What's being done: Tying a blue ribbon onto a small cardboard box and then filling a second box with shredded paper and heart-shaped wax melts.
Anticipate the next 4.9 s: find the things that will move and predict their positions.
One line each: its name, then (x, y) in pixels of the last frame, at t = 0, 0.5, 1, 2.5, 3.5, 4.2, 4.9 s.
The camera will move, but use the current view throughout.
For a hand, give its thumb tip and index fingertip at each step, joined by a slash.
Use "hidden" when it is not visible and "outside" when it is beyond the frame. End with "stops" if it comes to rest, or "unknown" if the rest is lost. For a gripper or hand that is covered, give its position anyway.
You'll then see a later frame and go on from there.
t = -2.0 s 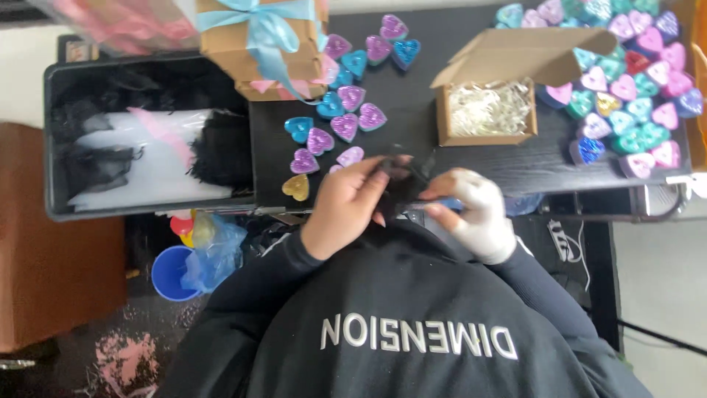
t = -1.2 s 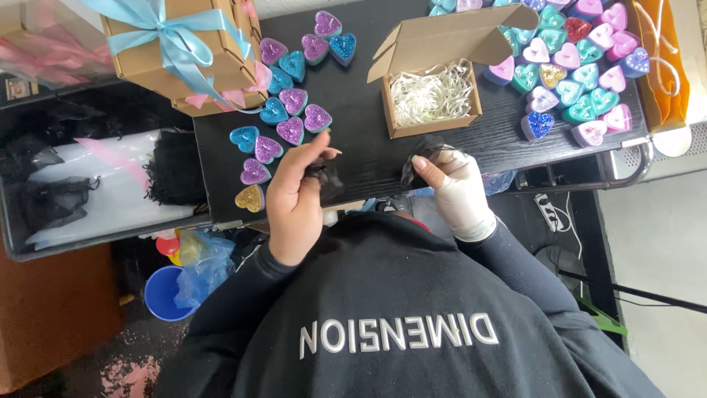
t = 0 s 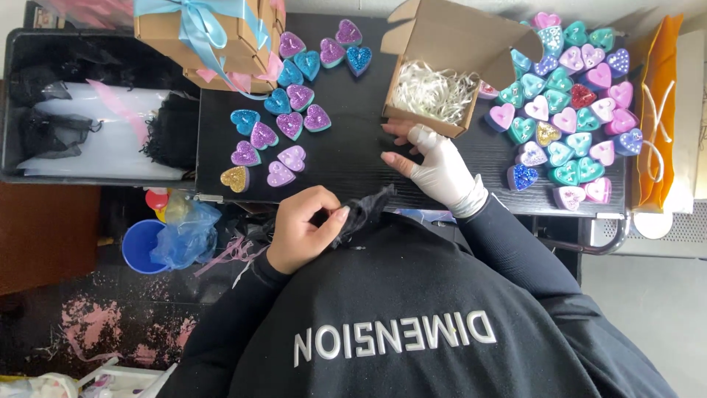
purple glitter heart wax melt: (317, 117) (317, 117) (329, 123) (443, 208) (430, 185) (425, 169) (424, 171)
black organza pouch: (359, 218) (342, 215) (333, 207) (412, 191) (416, 193) (415, 181) (417, 179)
left hand: (343, 210)/(334, 217) (336, 220)/(323, 227) (322, 212)/(310, 221) (417, 185)/(411, 182) (423, 176)/(412, 179) (419, 163)/(410, 158) (421, 165)/(414, 156)
right hand: (384, 162)/(386, 133) (326, 160)/(326, 137) (320, 138)/(332, 103) (439, 233)/(446, 195) (420, 208)/(438, 174) (412, 195)/(431, 153) (428, 188)/(430, 148)

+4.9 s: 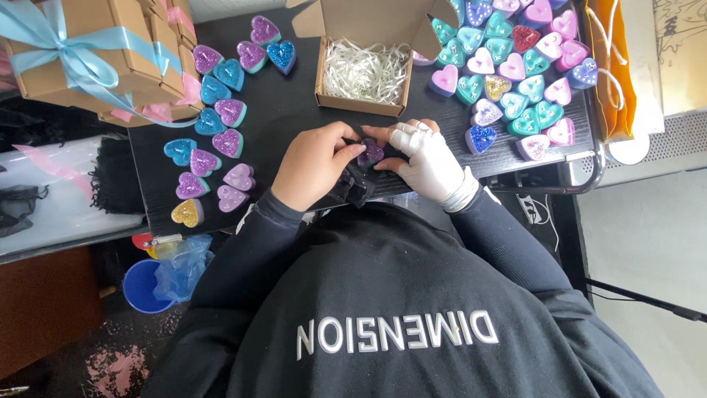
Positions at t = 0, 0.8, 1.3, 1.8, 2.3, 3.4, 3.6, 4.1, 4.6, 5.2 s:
purple glitter heart wax melt: (371, 153) (365, 148) (364, 148) (364, 156) (363, 162) (370, 163) (370, 161) (359, 69) (346, 80) (347, 75)
black organza pouch: (363, 164) (361, 159) (361, 158) (361, 163) (361, 161) (370, 155) (369, 154) (360, 63) (345, 76) (334, 61)
left hand: (362, 149)/(355, 141) (356, 135)/(347, 143) (353, 132)/(345, 136) (353, 134)/(348, 136) (346, 129)/(344, 131) (344, 130)/(341, 122) (341, 129)/(336, 115) (308, 119)/(316, 104) (310, 119)/(319, 106) (315, 120)/(323, 111)
right hand: (378, 169)/(366, 129) (373, 164)/(385, 144) (366, 163)/(386, 155) (366, 165)/(383, 156) (371, 144)/(381, 135) (385, 145)/(396, 125) (372, 143)/(377, 132) (369, 49)/(354, 40) (344, 67)/(332, 51) (319, 112)/(327, 45)

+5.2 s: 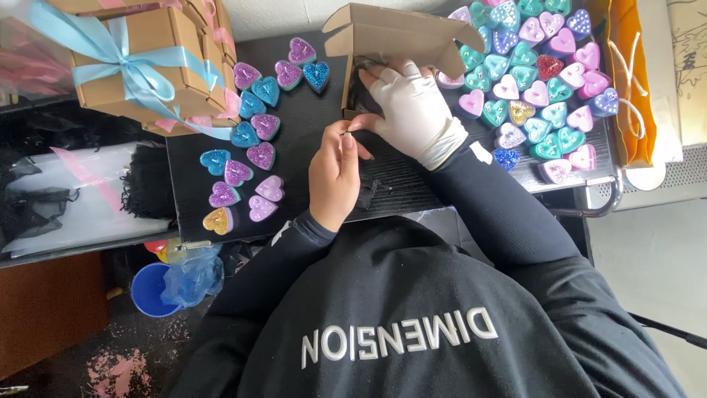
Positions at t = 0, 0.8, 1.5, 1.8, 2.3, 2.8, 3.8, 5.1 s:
lilac heart wax melt: (270, 188) (270, 188) (270, 188) (270, 188) (259, 186) (351, 149) (418, 172) (405, 171)
black organza pouch: (373, 189) (375, 169) (385, 162) (382, 164) (377, 166) (375, 155) (371, 128) (402, 157)
left hand: (351, 135)/(356, 127) (357, 142)/(340, 122) (385, 157)/(381, 152) (388, 171)/(381, 165) (380, 162)/(369, 160) (369, 150)/(365, 143) (384, 134)/(352, 117) (391, 168)/(392, 151)
right hand: (352, 128)/(365, 67) (390, 169)/(390, 149) (419, 154)/(423, 133) (325, 192)/(317, 170) (273, 197)/(258, 171) (340, 159)/(352, 136) (419, 193)/(432, 167) (408, 191)/(419, 164)

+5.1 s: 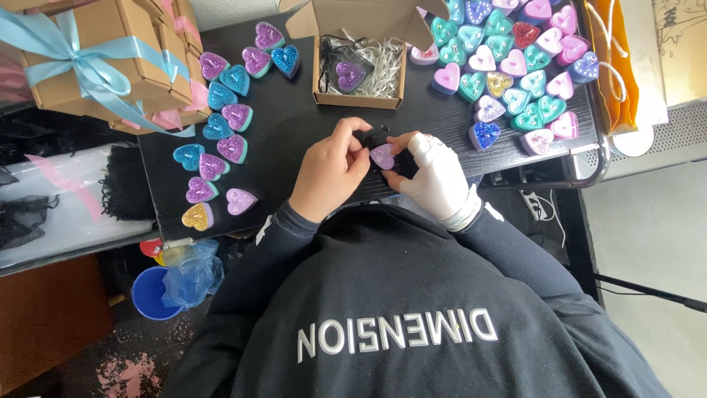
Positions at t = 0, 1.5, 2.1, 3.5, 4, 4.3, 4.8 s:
lilac heart wax melt: (382, 156) (375, 148) (368, 146) (372, 157) (371, 167) (366, 161) (361, 157)
black organza pouch: (376, 140) (371, 166) (357, 171) (366, 181) (369, 173) (364, 163) (361, 157)
left hand: (367, 154)/(366, 136) (363, 148)/(345, 111) (352, 151)/(349, 143) (368, 160)/(363, 149) (363, 147)/(356, 146) (359, 137)/(356, 133) (338, 123)/(337, 115)
right hand: (388, 176)/(395, 147) (375, 176)/(395, 149) (369, 167)/(381, 144) (377, 171)/(389, 159) (376, 153)/(384, 146) (377, 144)/(385, 125) (404, 148)/(405, 128)

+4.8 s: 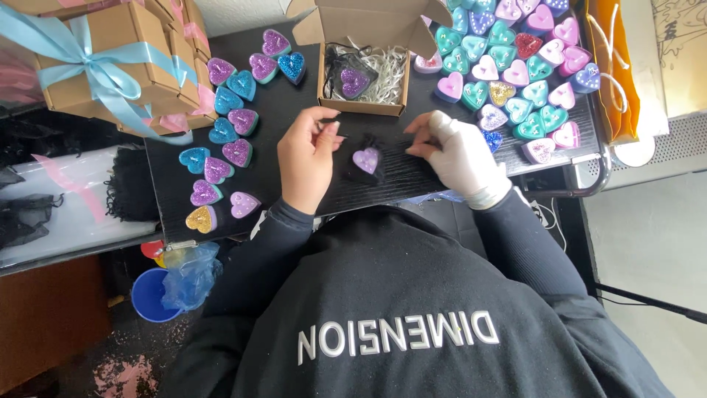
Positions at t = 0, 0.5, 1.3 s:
lilac heart wax melt: (366, 160) (366, 158) (370, 86)
black organza pouch: (366, 160) (366, 159) (368, 80)
left hand: (343, 126)/(342, 118) (348, 132)/(347, 115) (342, 126)/(331, 108)
right hand: (409, 152)/(409, 132) (376, 152)/(383, 130) (374, 58)/(370, 52)

